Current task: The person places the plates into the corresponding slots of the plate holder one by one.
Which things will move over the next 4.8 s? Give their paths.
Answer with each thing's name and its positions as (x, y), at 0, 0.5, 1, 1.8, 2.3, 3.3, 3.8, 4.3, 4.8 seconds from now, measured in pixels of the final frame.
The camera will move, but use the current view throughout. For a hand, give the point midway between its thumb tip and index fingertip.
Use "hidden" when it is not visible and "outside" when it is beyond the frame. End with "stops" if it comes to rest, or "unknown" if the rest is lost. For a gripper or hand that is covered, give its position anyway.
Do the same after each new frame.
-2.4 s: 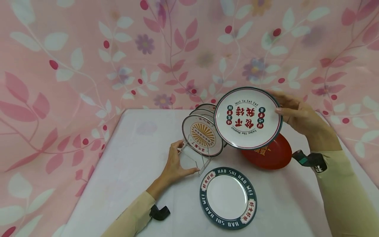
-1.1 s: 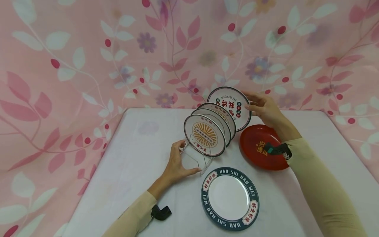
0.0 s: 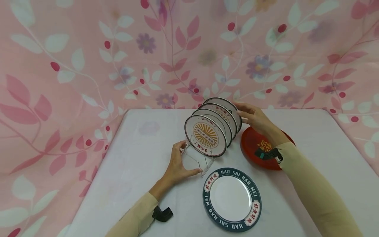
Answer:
right hand: (234, 107) (252, 118) (232, 152) (229, 171) (228, 172) (228, 172) (230, 173) stops

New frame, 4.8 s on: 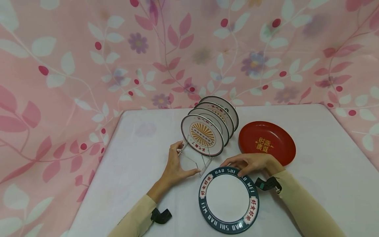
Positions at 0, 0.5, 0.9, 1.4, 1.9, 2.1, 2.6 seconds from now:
teal-rimmed plate: (229, 199) (227, 190) (228, 188) (230, 172) (231, 164) (233, 149) (251, 91)
right hand: (229, 173) (232, 167) (234, 165) (242, 154) (245, 146) (250, 133) (277, 77)

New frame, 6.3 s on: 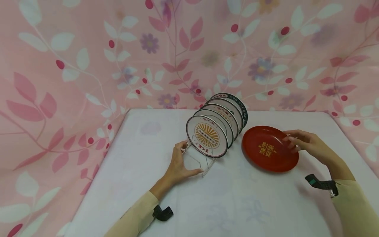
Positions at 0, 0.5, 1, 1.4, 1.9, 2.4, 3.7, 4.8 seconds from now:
right hand: (287, 138) (292, 148) (292, 145) (291, 141) unknown

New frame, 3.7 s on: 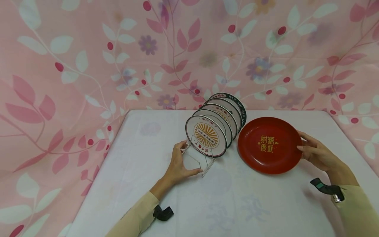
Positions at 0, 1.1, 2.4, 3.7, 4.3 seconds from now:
red plate with gold characters: (270, 145) hidden (272, 98) (235, 99) (234, 97)

